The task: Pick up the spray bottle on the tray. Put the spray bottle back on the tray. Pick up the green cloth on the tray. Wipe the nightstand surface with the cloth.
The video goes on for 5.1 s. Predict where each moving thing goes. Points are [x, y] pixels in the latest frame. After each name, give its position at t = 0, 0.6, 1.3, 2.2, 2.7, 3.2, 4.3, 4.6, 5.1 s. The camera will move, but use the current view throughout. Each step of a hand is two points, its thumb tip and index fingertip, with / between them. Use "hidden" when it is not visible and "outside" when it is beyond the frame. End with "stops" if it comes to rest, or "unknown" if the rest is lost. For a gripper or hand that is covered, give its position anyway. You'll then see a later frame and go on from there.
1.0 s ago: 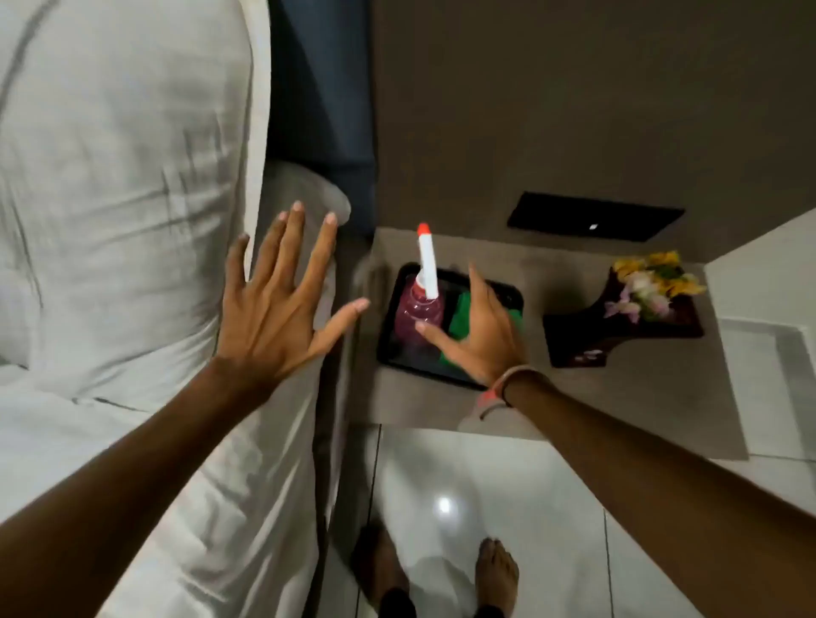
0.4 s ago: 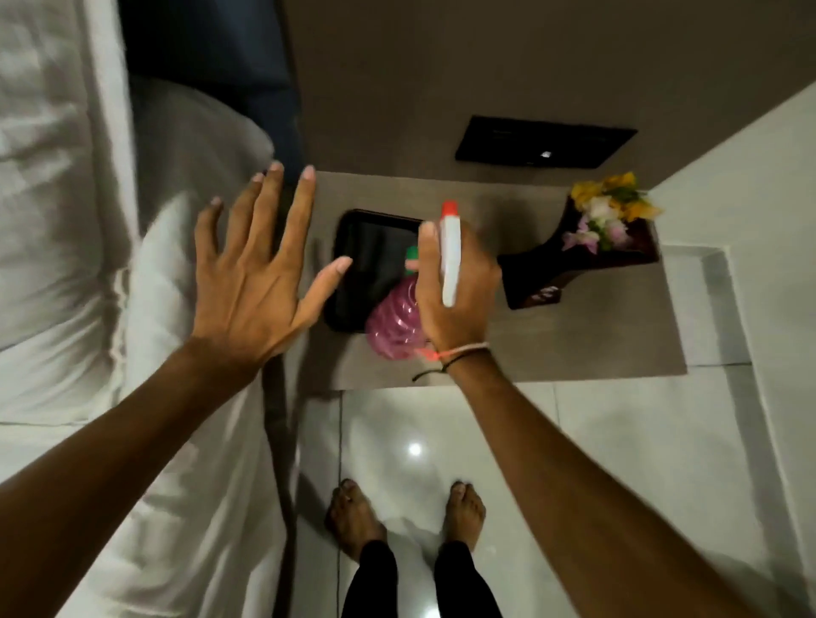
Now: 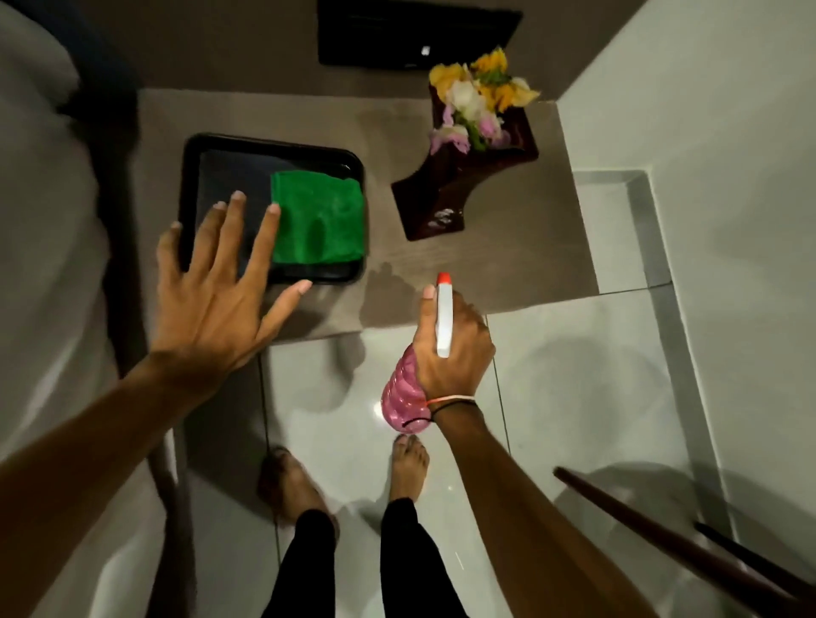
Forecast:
pink spray bottle: [416, 373] [343, 324] [184, 176] [214, 189] stops
green cloth: [318, 218] [318, 218] [318, 218] [316, 209] [383, 248] [470, 311] [528, 282] [458, 175] [448, 212]
left hand: [296, 280]/[261, 207] [202, 263]/[144, 186] [144, 255]/[94, 222] [296, 225]/[288, 230] [350, 266]/[339, 235] [453, 288]/[428, 284] [521, 134]/[522, 64] [499, 92]/[495, 45] [498, 84]/[497, 36]
right hand: [434, 286]/[432, 303] [322, 222]/[332, 243] [123, 123]/[174, 84] [359, 238]/[358, 227] [395, 273]/[389, 246] [473, 300]/[462, 275] [540, 284]/[536, 270] [412, 184]/[462, 173] [417, 242]/[437, 210]

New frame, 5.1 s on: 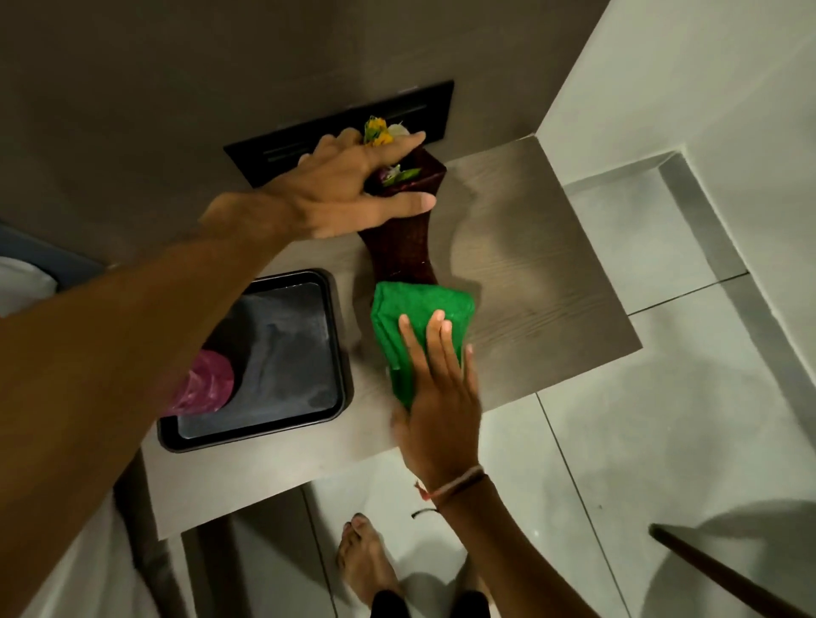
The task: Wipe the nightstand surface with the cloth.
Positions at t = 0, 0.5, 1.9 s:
green cloth: [420, 331] [422, 265] [386, 384]
left hand: [429, 200]/[423, 134] [429, 208]/[420, 140] [444, 238]/[443, 134]
right hand: [392, 375]/[410, 327] [371, 291]/[428, 256] [386, 422]/[395, 377]

